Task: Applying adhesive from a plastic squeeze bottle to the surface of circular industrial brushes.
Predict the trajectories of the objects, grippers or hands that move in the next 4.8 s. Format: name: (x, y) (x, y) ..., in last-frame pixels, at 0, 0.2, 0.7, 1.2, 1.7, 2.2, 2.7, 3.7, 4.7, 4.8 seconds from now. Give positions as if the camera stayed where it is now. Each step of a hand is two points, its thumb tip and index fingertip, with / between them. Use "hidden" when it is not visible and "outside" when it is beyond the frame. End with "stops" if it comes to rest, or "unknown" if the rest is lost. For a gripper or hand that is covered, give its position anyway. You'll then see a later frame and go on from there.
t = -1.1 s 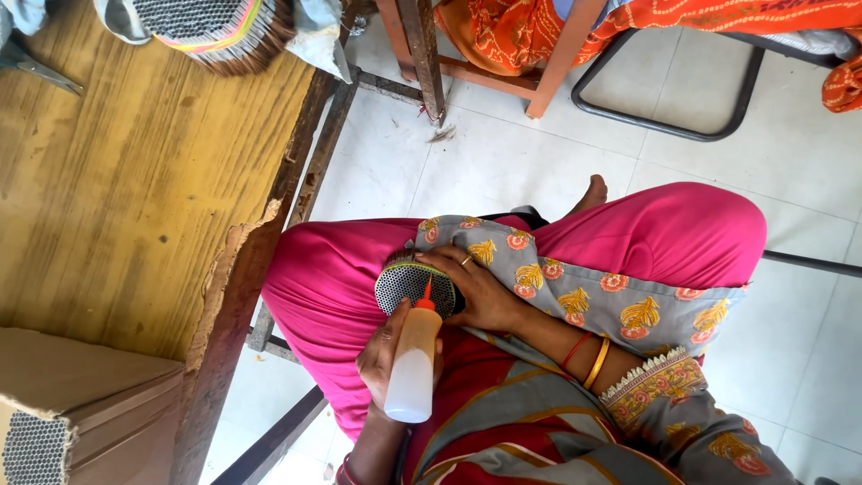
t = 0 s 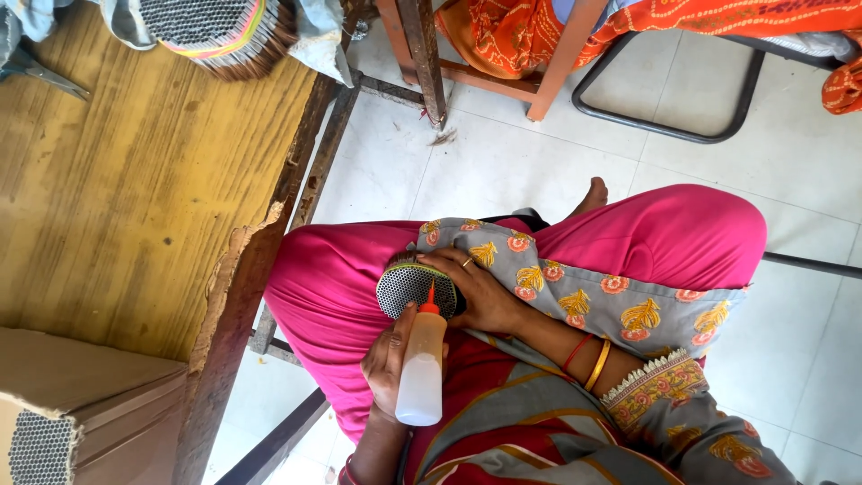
plastic squeeze bottle with red nozzle: (423, 365) (424, 366) (425, 371) (425, 371) (426, 372) (426, 375) (426, 377) stops
left hand: (446, 339)/(409, 307) (448, 341)/(410, 308) (448, 344)/(412, 310) (449, 345)/(412, 312) (450, 347)/(413, 311) (450, 351)/(412, 314) (451, 353)/(413, 316) (451, 355)/(413, 321) stops

